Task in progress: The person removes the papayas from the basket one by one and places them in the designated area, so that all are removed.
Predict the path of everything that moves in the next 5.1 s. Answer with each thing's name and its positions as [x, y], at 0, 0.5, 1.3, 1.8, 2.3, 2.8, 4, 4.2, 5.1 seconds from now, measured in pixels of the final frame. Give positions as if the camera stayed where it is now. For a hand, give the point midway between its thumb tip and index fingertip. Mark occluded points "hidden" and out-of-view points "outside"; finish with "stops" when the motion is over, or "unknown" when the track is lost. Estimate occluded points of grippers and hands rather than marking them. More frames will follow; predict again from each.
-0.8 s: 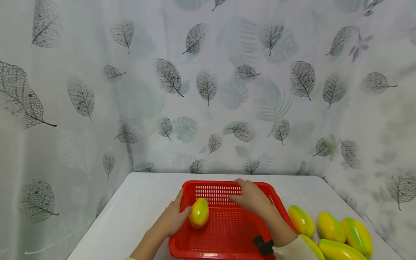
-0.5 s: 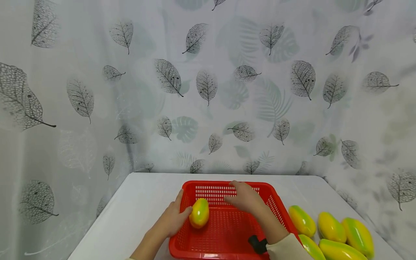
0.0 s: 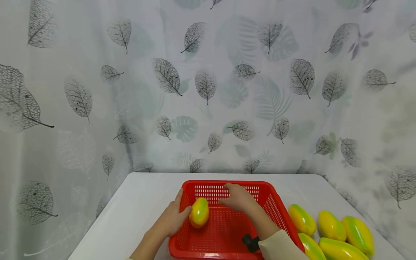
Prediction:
yellow-green papaya: [199, 212] [199, 212] [199, 212] [198, 214] [198, 218] [204, 224] [218, 220] [220, 219] [239, 216]
right hand: [223, 196] [210, 200] [204, 206] [199, 210] [197, 214] [197, 226] [212, 223] [215, 223] [235, 219]

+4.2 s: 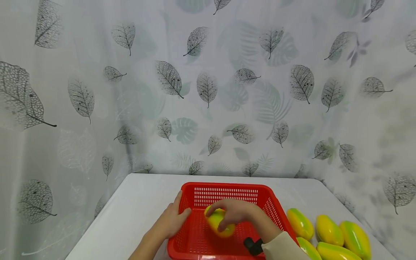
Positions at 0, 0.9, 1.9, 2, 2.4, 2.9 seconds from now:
yellow-green papaya: [220, 221] [238, 219] [270, 217] [276, 217] [295, 221] [321, 229]
right hand: [214, 225] [235, 222] [267, 219] [272, 218] [291, 219] [317, 226]

